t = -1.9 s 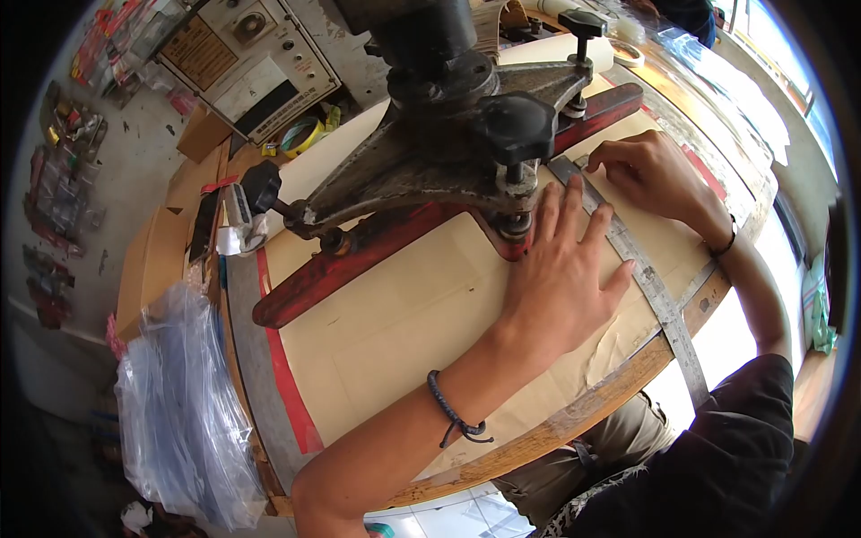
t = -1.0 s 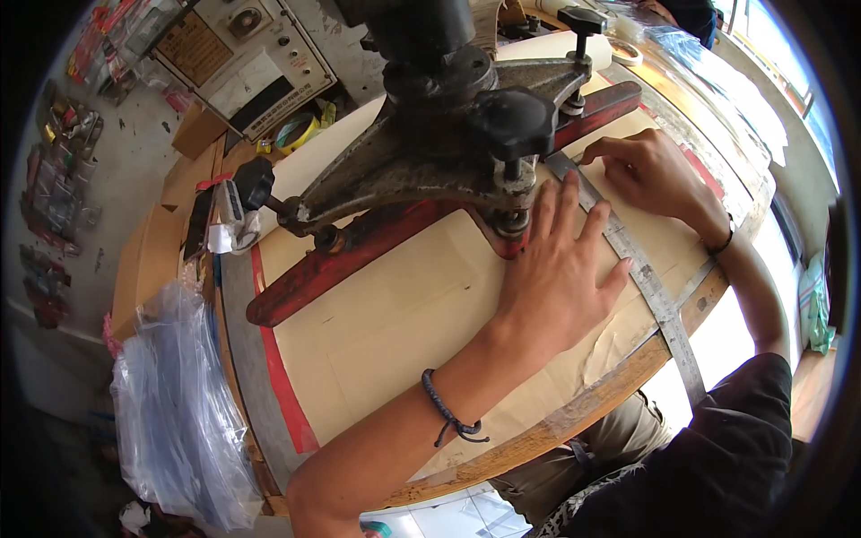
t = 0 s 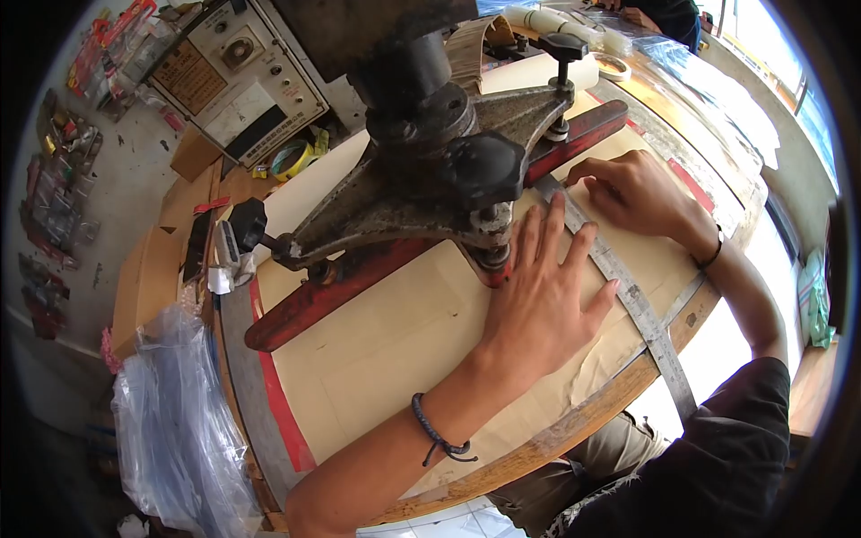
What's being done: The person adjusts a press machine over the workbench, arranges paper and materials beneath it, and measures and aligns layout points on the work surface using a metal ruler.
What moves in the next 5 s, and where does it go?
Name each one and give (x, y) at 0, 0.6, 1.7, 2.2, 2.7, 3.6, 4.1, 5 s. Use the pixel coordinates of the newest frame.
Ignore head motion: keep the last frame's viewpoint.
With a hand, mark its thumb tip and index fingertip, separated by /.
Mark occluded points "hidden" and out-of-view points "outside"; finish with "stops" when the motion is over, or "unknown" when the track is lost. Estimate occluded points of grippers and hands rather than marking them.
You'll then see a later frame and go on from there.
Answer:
long steel ruler: (635, 305) (636, 308) (641, 310) (647, 317) (650, 323) stops
left hand: (607, 283)/(583, 220) (604, 284)/(584, 221) (613, 317)/(624, 296) (620, 350)/(611, 350) (615, 348)/(609, 346) (619, 342)/(612, 333) (635, 337)/(651, 285) (627, 324)/(646, 280)

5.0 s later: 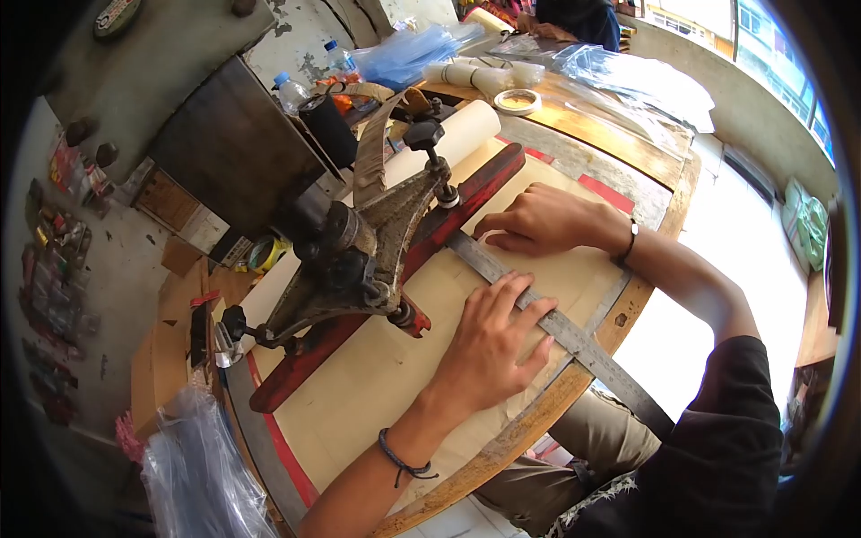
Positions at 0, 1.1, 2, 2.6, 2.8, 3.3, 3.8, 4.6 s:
long steel ruler: (568, 335) (567, 332) (583, 339) (584, 331) (579, 334) (570, 323) (586, 307) (550, 152)
left hand: (546, 340)/(553, 299) (546, 339)/(552, 300) (560, 351)/(553, 318) (560, 346)/(545, 313) (559, 347)/(544, 315) (556, 349)/(541, 312) (546, 341)/(530, 311) (527, 322)/(509, 265)
right hand: (495, 244)/(483, 235) (501, 244)/(483, 233) (501, 247)/(486, 235) (498, 245)/(481, 237) (499, 247)/(487, 242) (545, 308)/(533, 297) (561, 346)/(527, 308) (547, 183)/(533, 165)

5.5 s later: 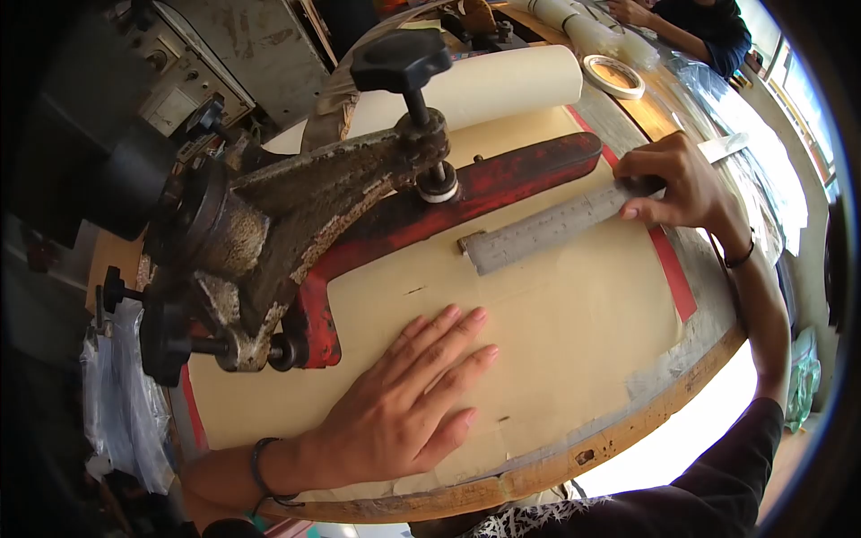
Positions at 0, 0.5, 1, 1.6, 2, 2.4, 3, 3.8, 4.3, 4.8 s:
long steel ruler: (622, 196) (653, 182) (645, 179) (639, 183) (635, 174) (647, 171) (639, 176) (640, 174) (646, 173) (637, 171)
left hand: (464, 414)/(488, 351) (513, 403)/(512, 320) (519, 369)/(516, 296) (522, 366)/(516, 290) (523, 366)/(516, 292) (521, 369)/(515, 290) (520, 368)/(513, 292) stops
right hand: (618, 217)/(625, 179) (621, 217)/(616, 183) (605, 215)/(601, 181) (632, 219)/(616, 170) (632, 203)/(621, 160) (629, 203)/(620, 164) stops

